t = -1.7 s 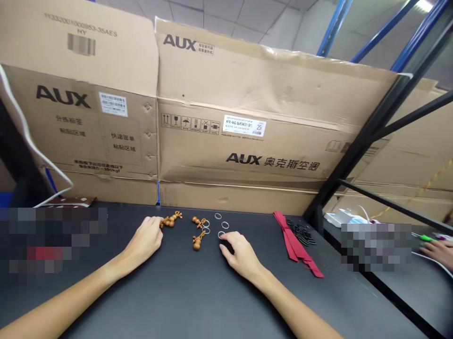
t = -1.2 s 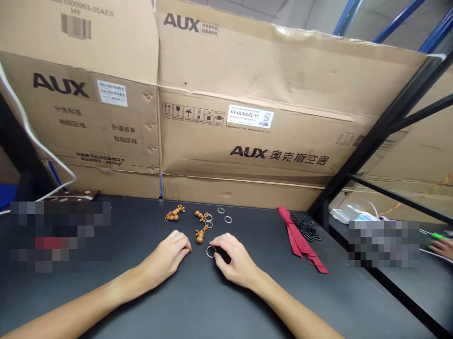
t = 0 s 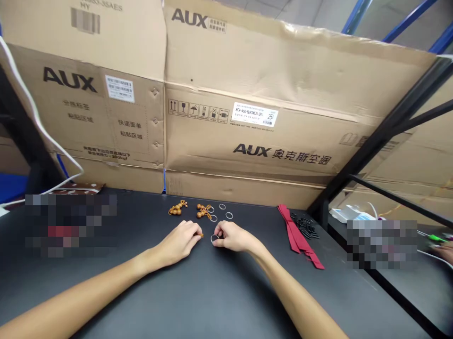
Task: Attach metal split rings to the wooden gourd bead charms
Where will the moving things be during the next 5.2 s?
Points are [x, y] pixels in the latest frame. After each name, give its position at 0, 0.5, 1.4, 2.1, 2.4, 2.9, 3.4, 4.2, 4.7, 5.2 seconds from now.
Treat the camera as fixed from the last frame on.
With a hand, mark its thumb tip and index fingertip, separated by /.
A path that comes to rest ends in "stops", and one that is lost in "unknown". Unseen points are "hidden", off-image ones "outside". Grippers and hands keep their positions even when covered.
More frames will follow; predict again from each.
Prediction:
wooden gourd bead charm: [201, 235] [201, 235] [199, 239] [201, 238] [200, 243] [192, 251] [194, 246] stops
metal split ring: [214, 239] [215, 240] [209, 242] [206, 244] [207, 245] [207, 242] [205, 237] [205, 236] [204, 241] [202, 241]
right hand: [215, 244]/[215, 237] [213, 239]/[215, 242] [207, 237]/[211, 240] [206, 239]/[207, 242] [205, 238]/[207, 242] [206, 234]/[208, 237] [207, 238]/[205, 238] [206, 243]/[204, 243] [203, 245]/[205, 250] [201, 248]/[199, 247]

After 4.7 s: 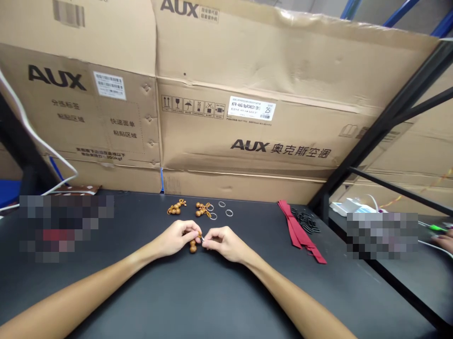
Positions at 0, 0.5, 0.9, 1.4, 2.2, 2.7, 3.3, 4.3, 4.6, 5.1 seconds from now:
wooden gourd bead charm: [193, 245] [194, 243] [193, 245] [194, 244] [194, 248] [207, 232] [198, 230] [199, 219] stops
metal split ring: [203, 240] [201, 240] [200, 240] [201, 238] hidden hidden [207, 231] [210, 225] stops
left hand: [201, 232]/[200, 237] [200, 230]/[199, 235] [201, 233]/[200, 238] [201, 231]/[199, 234] [201, 237]/[200, 237] [200, 230]/[201, 229] [193, 232]/[192, 234] [185, 256]/[191, 228] stops
right hand: [202, 244]/[204, 249] [200, 247]/[198, 246] [200, 242]/[204, 247] [202, 242]/[202, 244] [201, 239]/[206, 244] [212, 225]/[218, 231] [204, 234]/[202, 228] [219, 255]/[214, 229] stops

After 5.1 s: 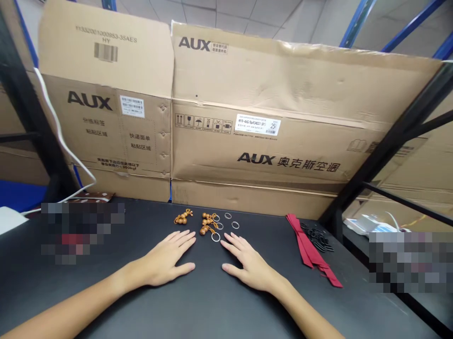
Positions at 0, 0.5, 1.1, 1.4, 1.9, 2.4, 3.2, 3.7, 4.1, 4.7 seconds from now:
wooden gourd bead charm: [180, 220] [188, 232] [200, 252] [199, 254] [203, 253] [206, 245] [213, 251] [211, 252] [211, 260] [213, 252]
metal split ring: [236, 225] [236, 225] [230, 243] [224, 252] [225, 255] [224, 246] [215, 260] stops
left hand: [192, 266]/[197, 239] [186, 237]/[188, 221] [196, 258]/[208, 249] [192, 264]/[201, 247] [195, 253]/[194, 260] [204, 241]/[202, 248] [212, 249]/[210, 250] [213, 255]/[216, 253] [209, 250]/[210, 256] [210, 246]/[206, 253]
right hand: [225, 267]/[221, 242] [228, 254]/[226, 242] [231, 248]/[231, 251] [226, 255]/[223, 253] [224, 258]/[227, 252] [223, 241]/[225, 244] [214, 257]/[209, 250] [214, 257]/[210, 257] [215, 253]/[213, 259] [213, 260]/[210, 263]

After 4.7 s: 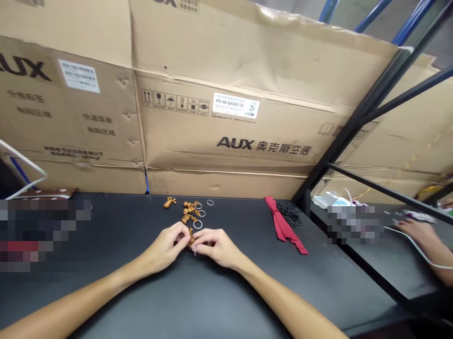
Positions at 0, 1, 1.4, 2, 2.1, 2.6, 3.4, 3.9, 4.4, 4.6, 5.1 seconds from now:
metal split ring: [195, 250] [196, 246] [194, 248] [196, 244] [196, 244] [196, 245] [191, 253] [186, 262] [190, 255] stops
left hand: [189, 235]/[186, 243] [189, 237]/[187, 245] [189, 237]/[188, 244] [192, 241]/[189, 237] [192, 242]/[189, 236] [193, 242]/[195, 235] [191, 235]/[189, 241] [189, 231]/[186, 236] [186, 227]/[183, 234] [187, 227]/[184, 235] [190, 236]/[188, 232]
right hand: [193, 249]/[190, 252] [194, 241]/[197, 250] [192, 242]/[193, 248] [194, 239]/[194, 245] [193, 239]/[194, 246] [193, 240]/[194, 248] [192, 252]/[186, 257] [185, 262]/[180, 265] [190, 252]/[189, 258] [192, 252]/[190, 255] [193, 253]/[194, 259]

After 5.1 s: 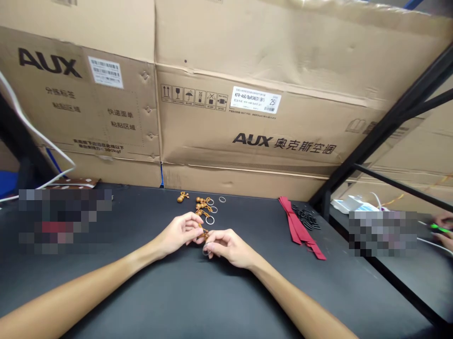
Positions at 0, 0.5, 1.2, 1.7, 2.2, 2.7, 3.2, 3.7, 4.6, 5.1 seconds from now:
wooden gourd bead charm: [205, 235] [203, 237] [202, 245] [201, 245] [202, 245] [202, 242] [202, 242] [201, 245] stops
metal split ring: [206, 251] [202, 253] [209, 238] [208, 237] [209, 236] [209, 235] [211, 236] [209, 236] stops
left hand: [204, 230]/[202, 226] [204, 233]/[202, 230] [205, 235]/[201, 235] [204, 236]/[201, 235] [205, 236]/[202, 237] [204, 233]/[202, 233] stops
right hand: [207, 246]/[208, 252] [201, 251]/[200, 257] [209, 234]/[206, 234] [209, 236]/[213, 240] [212, 234]/[215, 247] [211, 237]/[209, 242] [211, 233]/[208, 234] [210, 232]/[211, 235] [207, 234]/[210, 243] [207, 235]/[211, 246]

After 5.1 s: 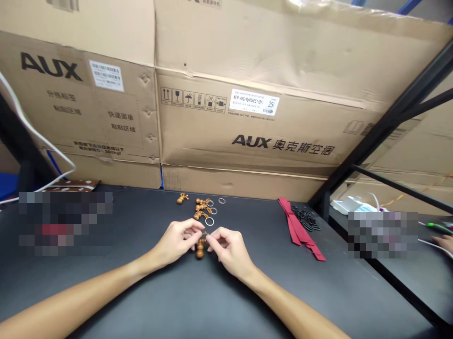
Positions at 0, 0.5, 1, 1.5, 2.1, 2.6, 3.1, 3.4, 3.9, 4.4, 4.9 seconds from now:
wooden gourd bead charm: [200, 249] [202, 245] [201, 245] [200, 245] [202, 236] [201, 237] [193, 238] [197, 241] [204, 241] [202, 235] [202, 237]
left hand: [203, 234]/[204, 232] [203, 232]/[203, 231] [202, 232]/[205, 232] [204, 239]/[205, 238] [204, 239]/[205, 237] [201, 237]/[203, 234] [202, 238]/[202, 242] [204, 243]/[203, 243] [202, 237]/[203, 245] [201, 232]/[199, 239] [200, 232]/[199, 240]
right hand: [207, 236]/[210, 247] [209, 233]/[211, 244] [209, 239]/[209, 246] [211, 240]/[210, 244] [209, 237]/[205, 241] [207, 237]/[205, 239] [207, 237]/[204, 240] [208, 237]/[209, 242] [207, 237]/[206, 242] [205, 242]/[206, 241] [208, 244]/[208, 248]

